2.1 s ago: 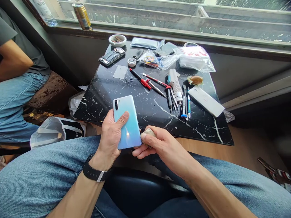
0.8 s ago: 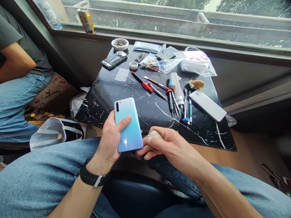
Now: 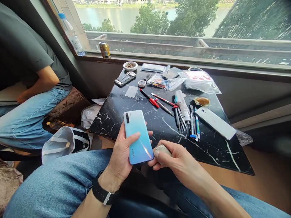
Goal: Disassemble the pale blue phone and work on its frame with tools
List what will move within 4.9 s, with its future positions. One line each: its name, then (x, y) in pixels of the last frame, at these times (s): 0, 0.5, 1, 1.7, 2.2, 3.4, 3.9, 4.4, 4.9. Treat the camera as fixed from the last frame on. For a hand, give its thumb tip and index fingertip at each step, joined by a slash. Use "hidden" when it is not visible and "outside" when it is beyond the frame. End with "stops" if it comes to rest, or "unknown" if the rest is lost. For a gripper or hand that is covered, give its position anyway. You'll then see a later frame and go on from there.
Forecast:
small tape-wrapped blade: (162, 151) (161, 152) (161, 153) (158, 153) (158, 155) (159, 159) stops
left hand: (142, 132)/(136, 118) (144, 131)/(140, 122) (145, 131)/(140, 123) (146, 132)/(141, 126) (147, 134)/(142, 126) (146, 133)/(141, 125) (143, 130)/(139, 124) stops
right hand: (152, 150)/(155, 158) (155, 152)/(156, 161) (155, 154)/(155, 162) (149, 154)/(153, 161) (149, 157)/(150, 163) (150, 150)/(153, 162) (153, 147)/(153, 161) (157, 148)/(153, 161) (151, 150)/(156, 164)

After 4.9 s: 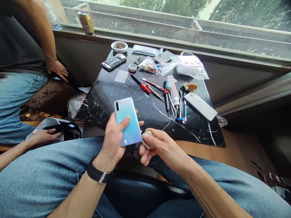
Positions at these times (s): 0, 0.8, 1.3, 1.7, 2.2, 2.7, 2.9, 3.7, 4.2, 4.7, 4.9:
pale blue phone: (128, 122) (127, 122) (127, 121) (125, 121) (125, 121) (125, 121) (124, 120) (130, 117) (132, 116) (124, 119) (124, 118)
small tape-wrapped blade: (147, 139) (146, 142) (145, 142) (144, 139) (146, 139) (143, 141) (144, 140) (150, 125) (148, 121) stops
left hand: (132, 115)/(129, 109) (133, 114)/(128, 108) (132, 115)/(127, 109) (133, 115)/(127, 108) (131, 114)/(126, 108) (131, 114)/(124, 108) (131, 114)/(123, 108) (136, 124)/(133, 123) (138, 135)/(150, 110) (140, 134)/(146, 114) (142, 133)/(147, 114)
right hand: (141, 132)/(146, 145) (143, 139)/(150, 151) (138, 138)/(145, 150) (138, 138)/(147, 148) (141, 138)/(146, 148) (137, 137)/(137, 147) (139, 135)/(137, 144) (151, 125)/(153, 130) (153, 123)/(152, 126) (149, 120)/(153, 127) (150, 119)/(155, 127)

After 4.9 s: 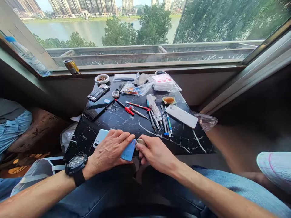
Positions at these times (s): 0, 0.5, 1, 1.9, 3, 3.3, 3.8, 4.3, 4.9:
small tape-wrapped blade: (140, 142) (140, 142) (138, 137) stops
orange plastic pry card: hidden hidden hidden (135, 92) (134, 90) (135, 91) (138, 88) (162, 98) (150, 140)
left hand: (133, 159)/(135, 138) (130, 157)/(135, 138) (129, 158)/(136, 138) (134, 93)/(136, 87) (133, 89)/(132, 86) (133, 89)/(131, 86) (133, 88)/(132, 85) (141, 86)/(142, 89) (144, 152)/(140, 157)
right hand: (137, 144)/(142, 152) (138, 143)/(142, 151) (142, 116)/(143, 119) (142, 90)/(142, 87) (138, 90)/(138, 87) (139, 91)/(139, 89) (141, 88)/(141, 84) (166, 95)/(163, 96) (150, 135)/(148, 139)

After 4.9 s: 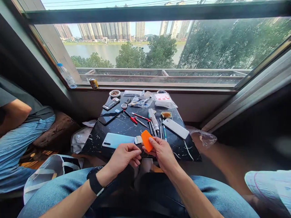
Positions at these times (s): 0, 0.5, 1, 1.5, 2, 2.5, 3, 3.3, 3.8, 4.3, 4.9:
pale blue phone: (119, 142) (119, 142) (119, 142) (119, 144) (116, 148) (115, 149) (115, 149) (115, 148) (116, 147) (115, 145) (119, 144)
orange plastic pry card: (147, 140) (143, 149) (138, 151) (148, 145) (144, 156) (140, 160) (139, 158) (138, 157) (140, 154) (138, 152) (131, 165)
left hand: (142, 148)/(139, 153) (136, 138)/(138, 138) (137, 147)/(134, 152) (133, 160)/(133, 137) (126, 163)/(132, 145) (123, 167)/(131, 149) (124, 167)/(131, 149) (124, 167)/(131, 149) (123, 154)/(133, 147) (125, 158)/(135, 146) (128, 132)/(126, 126)
right hand: (147, 137)/(146, 141) (147, 147)/(140, 145) (147, 145)/(142, 138) (147, 143)/(148, 146) (144, 151)/(145, 158) (139, 155)/(140, 164) (139, 154)/(138, 159) (137, 155)/(137, 158) (142, 153)/(139, 158) (140, 151)/(137, 156) (132, 161)/(130, 172)

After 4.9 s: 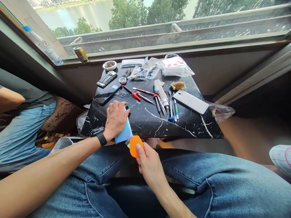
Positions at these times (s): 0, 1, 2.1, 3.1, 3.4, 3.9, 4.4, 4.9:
pale blue phone: (121, 125) (122, 125) (119, 123) (119, 121) (118, 123) (123, 128) (124, 130) (123, 131)
small tape-wrapped blade: (128, 144) (128, 144) hidden (159, 142) (154, 125) stops
orange plastic pry card: (136, 147) (136, 145) (143, 141) (144, 140) (141, 141) (141, 146) (142, 146) (136, 146)
left hand: (129, 110)/(126, 104) (128, 110)/(127, 105) (144, 150)/(156, 135) (141, 143)/(152, 136) (140, 144)/(149, 133) (125, 114)/(124, 108) (127, 112)/(128, 112) (127, 114)/(129, 113)
right hand: (136, 143)/(135, 154) (136, 137)/(133, 146) (134, 142)/(137, 138) (159, 143)/(156, 146) (154, 123)/(156, 133) (141, 143)/(139, 152) (143, 142)/(144, 153) (136, 142)/(135, 152)

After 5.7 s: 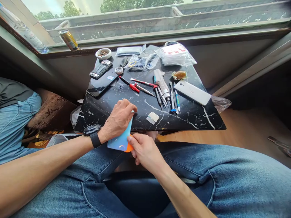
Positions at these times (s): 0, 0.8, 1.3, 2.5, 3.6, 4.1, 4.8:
pale blue phone: (121, 130) (124, 126) (124, 126) (130, 124) (130, 122) (127, 130) (125, 125)
orange plastic pry card: (130, 145) (134, 143) (131, 147) (143, 141) (141, 141) (146, 140) (144, 136)
left hand: (131, 111)/(135, 111) (134, 111)/(134, 112) (135, 111)/(135, 112) (131, 144)/(141, 121) (133, 140)/(140, 119) (125, 140)/(131, 117) (125, 137)/(129, 114)
right hand: (129, 136)/(133, 149) (135, 140)/(142, 152) (129, 143)/(132, 153) (137, 138)/(139, 146) (137, 141)/(137, 149) (141, 141)/(146, 150) (140, 138)/(139, 144)

